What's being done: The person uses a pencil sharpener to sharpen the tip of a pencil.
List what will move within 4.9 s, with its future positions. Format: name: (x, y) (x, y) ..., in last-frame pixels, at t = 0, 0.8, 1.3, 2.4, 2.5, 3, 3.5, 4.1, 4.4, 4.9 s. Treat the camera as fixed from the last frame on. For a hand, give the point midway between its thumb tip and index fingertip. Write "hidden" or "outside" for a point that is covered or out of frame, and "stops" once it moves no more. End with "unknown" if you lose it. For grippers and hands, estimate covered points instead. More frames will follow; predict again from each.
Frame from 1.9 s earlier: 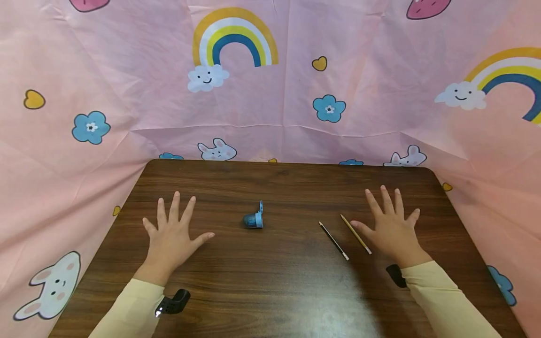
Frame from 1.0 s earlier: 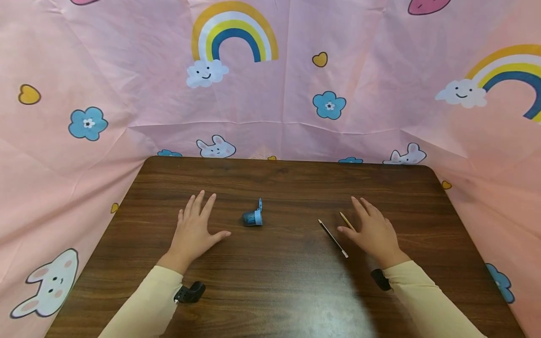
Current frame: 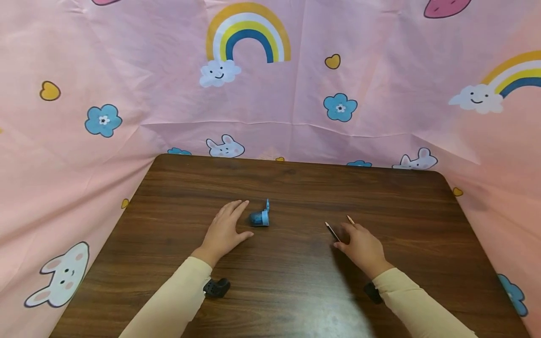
black striped pencil: (339, 240) (339, 240) (339, 240) (341, 237) (342, 235) (340, 227) (334, 223) (323, 221) (317, 222) (305, 222)
left hand: (242, 217) (252, 219) (254, 220) (255, 220) (255, 220) (252, 218) (252, 222) (254, 223) stops
right hand: (329, 235) (328, 242) (327, 240) (331, 237) (332, 236) (330, 227) (323, 222) (313, 220) (308, 221) (297, 222)

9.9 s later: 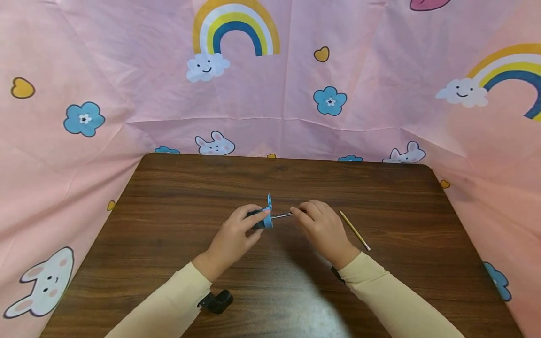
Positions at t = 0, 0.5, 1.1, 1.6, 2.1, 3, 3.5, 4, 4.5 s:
blue pencil sharpener: (264, 220) (267, 225) (269, 221) (268, 223) (271, 229) (269, 225) (270, 224) (268, 223) (269, 229)
black striped pencil: (284, 215) (287, 224) (288, 219) (287, 222) (291, 230) (287, 226) (290, 225) (288, 222) (289, 233)
left hand: (258, 221) (261, 227) (263, 224) (261, 225) (264, 233) (262, 229) (263, 229) (262, 224) (262, 234)
right hand: (285, 214) (288, 225) (286, 222) (290, 219) (289, 237) (285, 229) (283, 227) (288, 219) (287, 238)

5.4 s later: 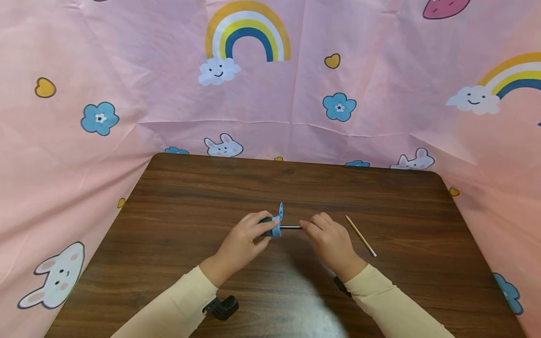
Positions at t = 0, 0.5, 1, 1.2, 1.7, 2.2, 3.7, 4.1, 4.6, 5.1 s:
right hand: (292, 227) (290, 239) (289, 221) (290, 222) (290, 242) (290, 221) (291, 223) (288, 241) (285, 225) (291, 225)

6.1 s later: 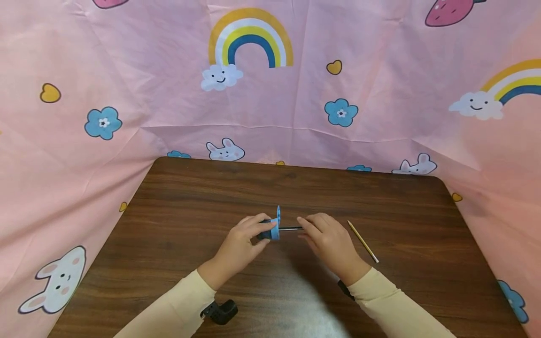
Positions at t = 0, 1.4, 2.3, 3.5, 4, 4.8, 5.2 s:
blue pencil sharpener: (271, 229) (275, 232) (272, 229) (272, 229) (274, 235) (272, 232) (278, 238)
black striped pencil: (292, 228) (293, 232) (291, 229) (291, 228) (293, 238) (292, 231) (297, 243)
right hand: (289, 226) (293, 233) (290, 227) (290, 228) (289, 243) (292, 231) (290, 247)

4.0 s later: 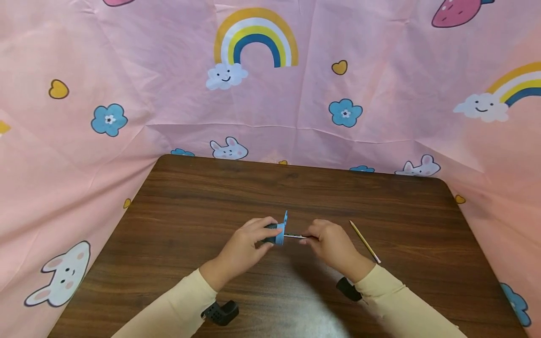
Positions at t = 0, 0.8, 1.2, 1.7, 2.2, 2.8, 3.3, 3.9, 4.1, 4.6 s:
right hand: (292, 241) (294, 230) (293, 245) (293, 232) (290, 250) (291, 231) (292, 247) (293, 234) (291, 246) (294, 231)

